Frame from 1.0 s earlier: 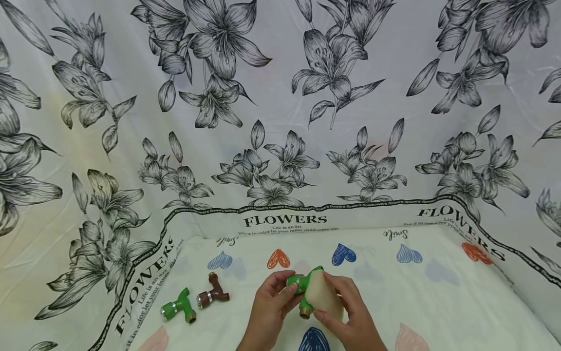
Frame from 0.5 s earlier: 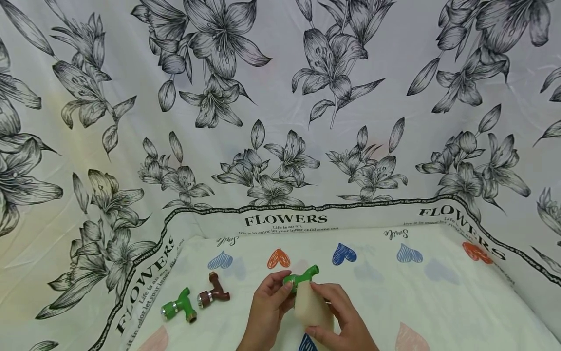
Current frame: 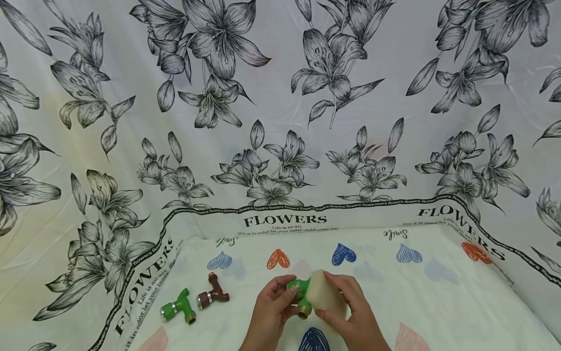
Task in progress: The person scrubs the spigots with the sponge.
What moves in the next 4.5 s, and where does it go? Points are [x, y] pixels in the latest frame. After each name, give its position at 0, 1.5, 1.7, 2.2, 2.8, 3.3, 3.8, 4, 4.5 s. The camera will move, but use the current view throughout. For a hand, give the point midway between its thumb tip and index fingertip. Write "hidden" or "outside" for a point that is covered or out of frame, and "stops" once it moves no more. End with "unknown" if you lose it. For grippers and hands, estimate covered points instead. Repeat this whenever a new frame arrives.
green spigot: [302, 291] [307, 289] [313, 292] [304, 284] [300, 296] [307, 298] [310, 298] [304, 299] [319, 272]
beige sponge: [324, 294] [331, 288] [337, 286] [320, 298] [320, 294] [329, 291] [329, 290] [323, 293] [320, 298]
left hand: [290, 283] [295, 284] [298, 288] [297, 284] [308, 296] stops
right hand: [313, 293] [321, 285] [326, 280] [312, 292] [310, 291] [318, 285] [320, 284] [313, 289] [310, 292]

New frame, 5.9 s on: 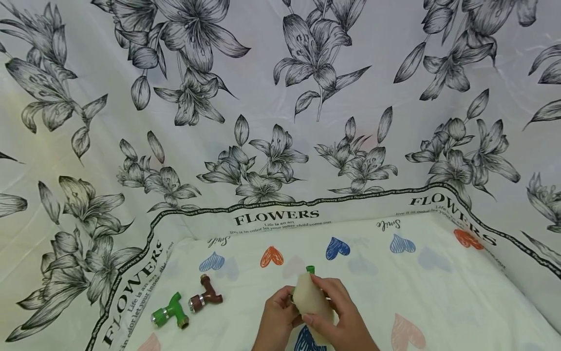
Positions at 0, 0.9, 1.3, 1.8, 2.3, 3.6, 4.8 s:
green spigot: [310, 270] [304, 294] [294, 284] [290, 281] [305, 286] [307, 288] [302, 285]
beige sponge: [312, 300] [326, 288] [312, 304] [315, 303] [325, 303] [323, 304] [321, 310]
right hand: [302, 292] [316, 281] [301, 297] [303, 295] [315, 287] [314, 287] [312, 292]

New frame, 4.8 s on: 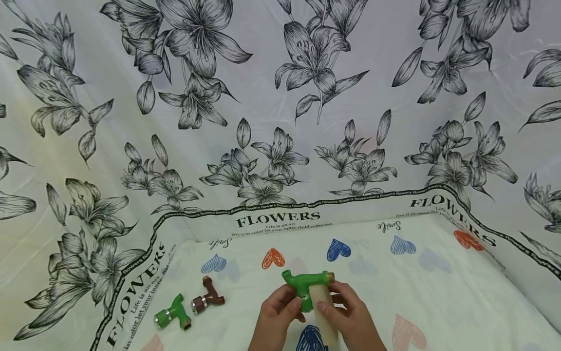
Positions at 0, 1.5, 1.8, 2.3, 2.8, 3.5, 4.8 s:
green spigot: [303, 285] [290, 284] [291, 288] [290, 286] [293, 290] [289, 287] [215, 294]
beige sponge: [323, 309] [314, 302] [318, 301] [312, 306] [319, 303] [312, 306] [329, 300]
left hand: [297, 292] [285, 282] [287, 282] [285, 283] [288, 286] [284, 284] [210, 291]
right hand: [313, 291] [307, 289] [314, 284] [307, 291] [315, 286] [307, 291] [324, 285]

